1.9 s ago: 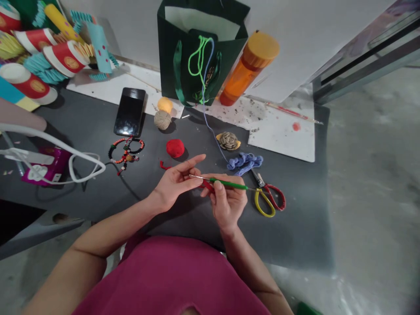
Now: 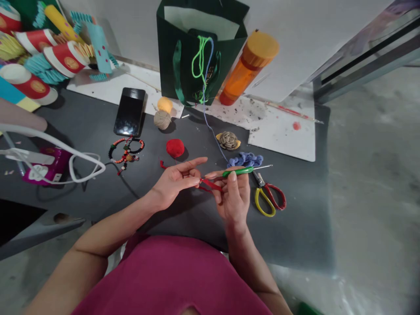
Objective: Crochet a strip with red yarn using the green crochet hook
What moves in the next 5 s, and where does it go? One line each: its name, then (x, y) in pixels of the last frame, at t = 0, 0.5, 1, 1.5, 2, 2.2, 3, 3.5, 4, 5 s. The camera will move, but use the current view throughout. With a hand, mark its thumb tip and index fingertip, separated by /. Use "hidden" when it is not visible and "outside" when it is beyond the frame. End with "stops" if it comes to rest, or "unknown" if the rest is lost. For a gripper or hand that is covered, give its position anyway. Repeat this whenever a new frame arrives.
green crochet hook: (238, 171) (237, 183) (224, 194) (236, 229) (227, 193) (226, 190) (237, 168) (223, 183) (238, 174) (236, 169)
red crocheted strip: (209, 184) (208, 183) (200, 188) (199, 206) (198, 200) (198, 196) (203, 186) (200, 190) (202, 183) (205, 183)
left hand: (203, 180)/(207, 160) (202, 177)/(203, 159) (206, 180)/(199, 142) (204, 188)/(191, 142) (211, 172)/(199, 130) (209, 171)/(206, 138) (204, 175)/(206, 149) (205, 172)/(197, 138) (203, 173)/(201, 144) (205, 175)/(207, 154)
right hand: (231, 171)/(226, 175) (221, 180)/(220, 180) (209, 185)/(207, 185) (210, 205)/(212, 213) (209, 178)/(209, 180) (208, 174)/(208, 176) (226, 166)/(222, 167) (208, 175)/(208, 174) (224, 171)/(221, 172) (228, 167)/(223, 168)

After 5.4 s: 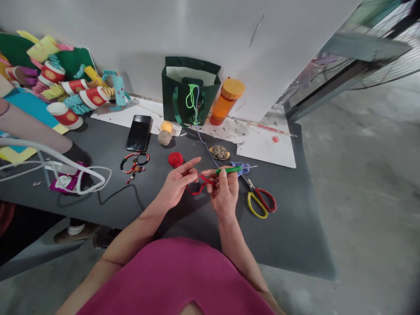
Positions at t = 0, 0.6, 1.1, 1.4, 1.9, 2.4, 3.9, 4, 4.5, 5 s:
green crochet hook: (228, 170) (224, 181) (213, 186) (216, 189) (230, 173) (213, 187) (225, 171) stops
right hand: (222, 169)/(220, 172) (212, 178)/(210, 177) (202, 181)/(200, 178) (202, 180)/(202, 180) (221, 171)/(219, 174) (202, 180)/(202, 179) (218, 170)/(216, 173) stops

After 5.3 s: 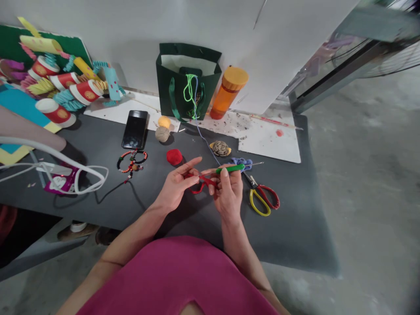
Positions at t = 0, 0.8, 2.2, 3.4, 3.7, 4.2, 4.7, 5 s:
green crochet hook: (230, 169) (232, 176) (216, 184) (216, 176) (212, 197) (222, 250) (213, 201) (209, 199)
red crocheted strip: (202, 185) (203, 184) (197, 190) (198, 186) (192, 195) (200, 225) (190, 198) (189, 197)
red yarn ball: (174, 157) (174, 157) (174, 157) (174, 157) (174, 157) (173, 175) (147, 185) (137, 180)
left hand: (202, 178)/(200, 160) (201, 176)/(198, 158) (201, 176)/(196, 156) (198, 175)/(197, 157) (191, 189)/(192, 165) (199, 222)/(222, 210) (200, 184)/(211, 174) (196, 182)/(210, 174)
right hand: (223, 168)/(221, 170) (219, 174)/(216, 175) (204, 178)/(203, 177) (206, 175)/(206, 176) (205, 174)/(190, 170) (218, 173)/(204, 168) (236, 174)/(229, 162) (262, 181)/(263, 163)

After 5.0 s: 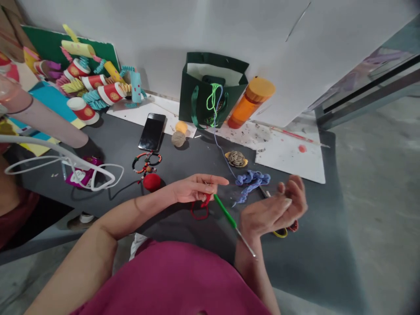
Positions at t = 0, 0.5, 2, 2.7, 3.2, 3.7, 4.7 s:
green crochet hook: (225, 212) (212, 227) (228, 188) (232, 188) (245, 185) (247, 187) (234, 202)
red crocheted strip: (203, 207) (199, 210) (200, 201) (205, 204) (209, 201) stops
red yarn ball: (152, 182) (163, 176) stops
left hand: (213, 193)/(227, 186) (206, 204)/(219, 201) (213, 182)/(214, 160) (213, 187)/(213, 159) (211, 188)/(215, 162) (210, 188)/(216, 164) (213, 188)/(217, 170)
right hand: (286, 201)/(289, 182) (298, 188)/(294, 180) (216, 185)/(211, 182) (221, 183)/(219, 182) (236, 182)/(232, 184) (236, 184)/(232, 186) (220, 193)/(218, 190)

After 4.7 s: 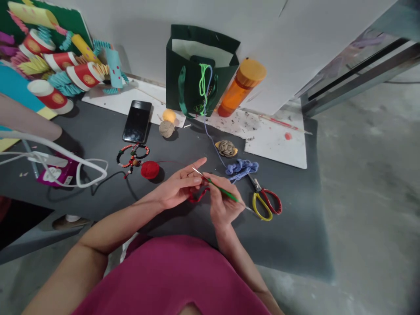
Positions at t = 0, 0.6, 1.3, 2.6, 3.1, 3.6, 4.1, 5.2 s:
green crochet hook: (224, 192) (224, 181) (234, 179) (236, 174) (239, 178) (235, 188) (219, 198) (226, 181)
left hand: (202, 179)/(206, 160) (203, 182)/(207, 157) (201, 178)/(203, 157) (202, 180)/(206, 159) (201, 178)/(205, 159) (202, 175)/(201, 156) (201, 177)/(203, 157) (202, 178)/(201, 152)
right hand: (209, 184)/(208, 181) (212, 176)/(209, 177) (221, 176)/(218, 175) (229, 172)/(224, 174) (229, 175)/(224, 179) (220, 183)/(216, 181) (203, 185)/(201, 181) (213, 177)/(208, 176)

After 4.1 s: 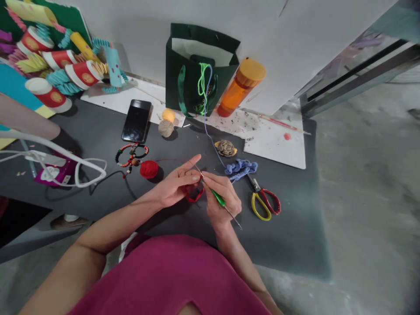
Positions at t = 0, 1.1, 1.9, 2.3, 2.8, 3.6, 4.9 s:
green crochet hook: (219, 198) (225, 181) (222, 185) (235, 177) (222, 176) (234, 174) (236, 183)
right hand: (202, 184)/(200, 181) (212, 177)/(208, 176) (210, 180)/(207, 178) (227, 175)/(222, 175) (214, 174)/(210, 175) (227, 173)/(222, 173) (222, 180)/(217, 176)

